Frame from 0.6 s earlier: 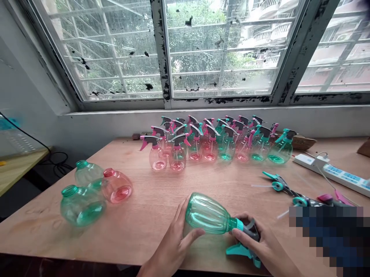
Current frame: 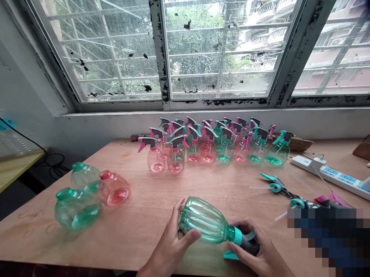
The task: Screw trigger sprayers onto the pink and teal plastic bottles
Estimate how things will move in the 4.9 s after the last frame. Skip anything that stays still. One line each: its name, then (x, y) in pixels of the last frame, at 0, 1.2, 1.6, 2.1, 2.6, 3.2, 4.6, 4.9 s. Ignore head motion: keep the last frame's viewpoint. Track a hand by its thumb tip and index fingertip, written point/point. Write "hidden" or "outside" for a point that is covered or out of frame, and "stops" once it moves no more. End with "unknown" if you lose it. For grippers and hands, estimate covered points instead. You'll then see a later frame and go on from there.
left hand: (198, 229)/(186, 197) (203, 251)/(188, 200) (202, 248)/(184, 199) (204, 252)/(184, 198) (202, 248)/(185, 199) (199, 248)/(183, 199) (200, 240)/(185, 198) (198, 248)/(186, 200)

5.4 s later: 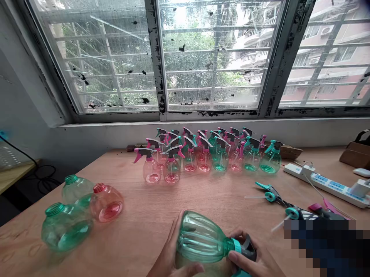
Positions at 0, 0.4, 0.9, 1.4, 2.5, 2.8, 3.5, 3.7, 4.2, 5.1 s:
left hand: (198, 266)/(183, 212) (195, 268)/(180, 212) (194, 267)/(181, 211) (198, 272)/(183, 212) (198, 257)/(182, 210) (195, 264)/(183, 212) (197, 260)/(183, 214) (196, 256)/(182, 212) stops

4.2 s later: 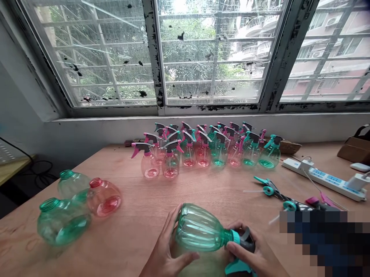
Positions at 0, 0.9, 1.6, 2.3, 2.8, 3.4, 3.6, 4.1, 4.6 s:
teal plastic bottle: (200, 229) (201, 229) (199, 230) (198, 235) (197, 236) (198, 233) (198, 232) (199, 231) (199, 235)
left hand: (196, 250)/(182, 207) (196, 249)/(182, 207) (197, 252)/(182, 207) (196, 256)/(182, 206) (195, 256)/(182, 207) (196, 258)/(177, 206) (194, 251)/(181, 207) (197, 255)/(181, 207) (193, 256)/(177, 207)
right hand: (227, 243)/(229, 239) (228, 245)/(229, 242) (228, 246)/(227, 240) (229, 252)/(227, 244) (228, 254)/(225, 245) (228, 251)/(226, 243) (228, 250)/(226, 240) stops

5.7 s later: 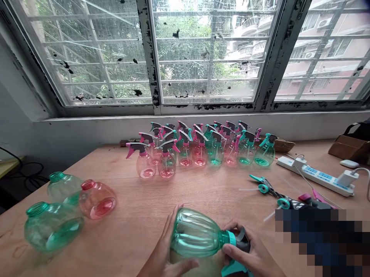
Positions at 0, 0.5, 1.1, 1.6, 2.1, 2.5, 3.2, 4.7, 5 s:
teal plastic bottle: (196, 233) (197, 234) (197, 245) (195, 242) (195, 241) stops
left hand: (193, 259)/(178, 207) (194, 258)/(179, 208) outside/(177, 216) (182, 272)/(175, 213) (187, 266)/(179, 213) (185, 269)/(179, 212) (184, 260)/(174, 211) (181, 268)/(173, 210) (183, 268)/(172, 211)
right hand: (225, 245)/(224, 238) (225, 245)/(225, 240) (224, 247)/(225, 243) (223, 249)/(223, 245) (222, 250)/(221, 244) (221, 254)/(221, 243) (223, 248)/(222, 241) stops

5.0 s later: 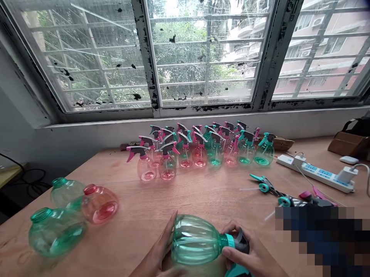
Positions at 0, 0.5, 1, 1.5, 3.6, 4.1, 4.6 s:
teal plastic bottle: (197, 240) (197, 240) (197, 241) (197, 242) (199, 240) (192, 252) (191, 258)
left hand: (185, 269)/(173, 213) (185, 265)/(173, 212) (185, 276)/(172, 213) outside/(176, 212) (181, 267)/(179, 226) outside/(176, 214) outside/(183, 250)

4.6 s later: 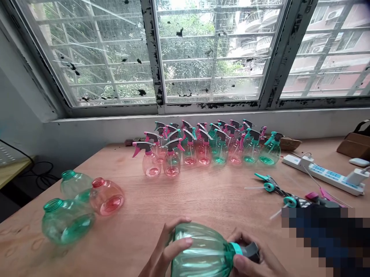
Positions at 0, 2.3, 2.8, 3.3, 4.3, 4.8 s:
teal plastic bottle: (201, 252) (189, 165) stops
teal plastic bottle: (68, 221) hidden (182, 224) (198, 230) (201, 231) (204, 226)
teal and grey trigger sprayer: (269, 184) (269, 184) (255, 184) (216, 191) (232, 208) (246, 223)

